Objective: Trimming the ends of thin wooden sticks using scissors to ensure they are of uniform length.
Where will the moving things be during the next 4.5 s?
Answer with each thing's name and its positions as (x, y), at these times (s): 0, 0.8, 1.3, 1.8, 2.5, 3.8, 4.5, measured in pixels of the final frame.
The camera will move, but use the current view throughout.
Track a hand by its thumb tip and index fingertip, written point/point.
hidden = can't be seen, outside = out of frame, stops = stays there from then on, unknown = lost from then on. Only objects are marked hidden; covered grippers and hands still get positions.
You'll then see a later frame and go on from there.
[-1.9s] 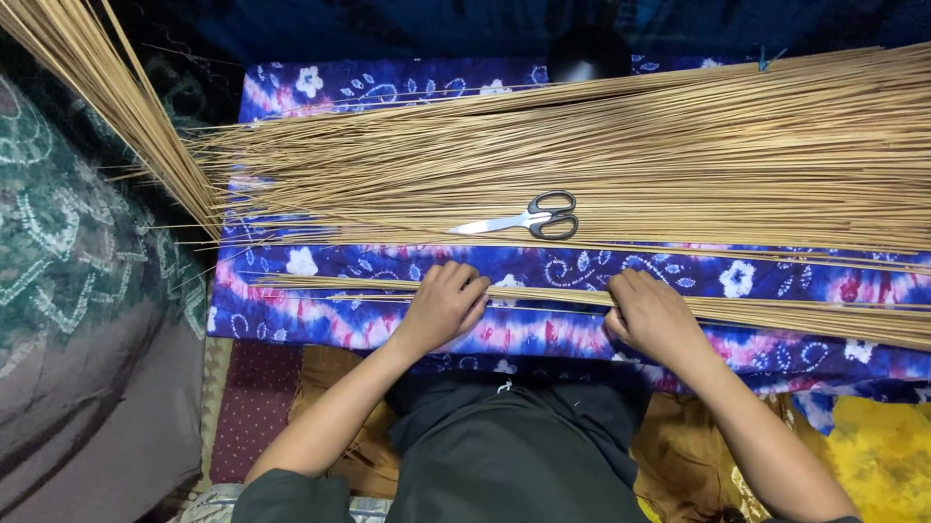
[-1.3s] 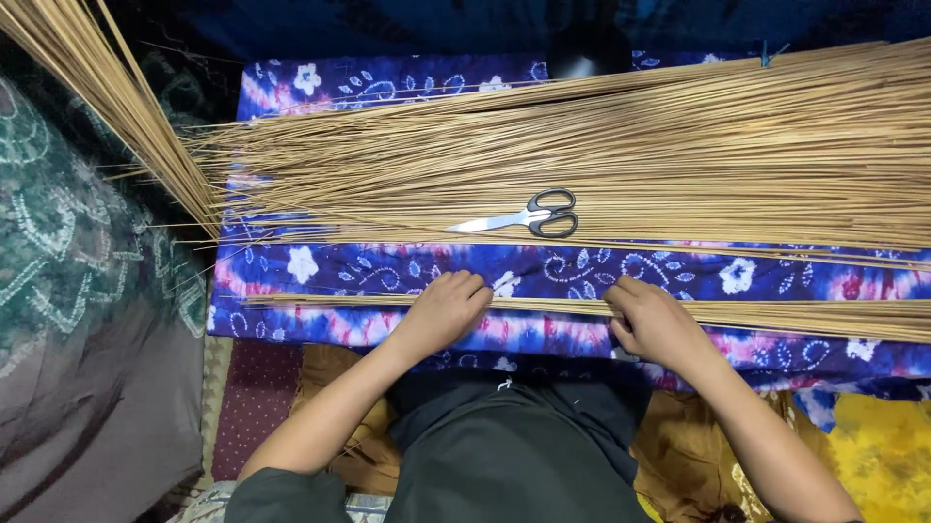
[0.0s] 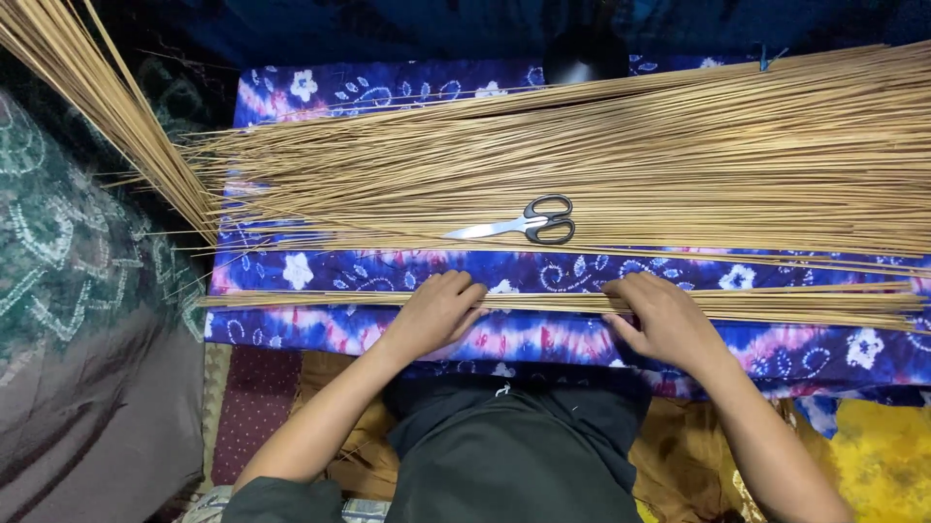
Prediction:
left hand: (482, 311)/(479, 297) (485, 298)/(488, 292) (496, 299)/(494, 289) stops
right hand: (613, 321)/(609, 293) (621, 298)/(617, 295) (612, 297)/(616, 290) stops

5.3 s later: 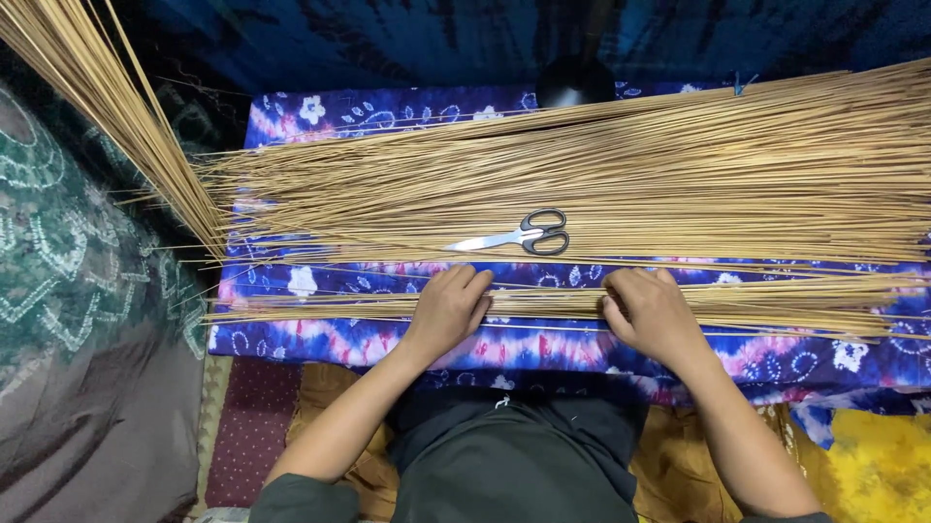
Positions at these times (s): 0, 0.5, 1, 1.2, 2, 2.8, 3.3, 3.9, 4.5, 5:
left hand: (486, 299)/(488, 283) (484, 304)/(474, 301) (488, 303)/(481, 302) (491, 310)/(482, 305) (482, 306)/(485, 290) (486, 302)/(480, 296) stops

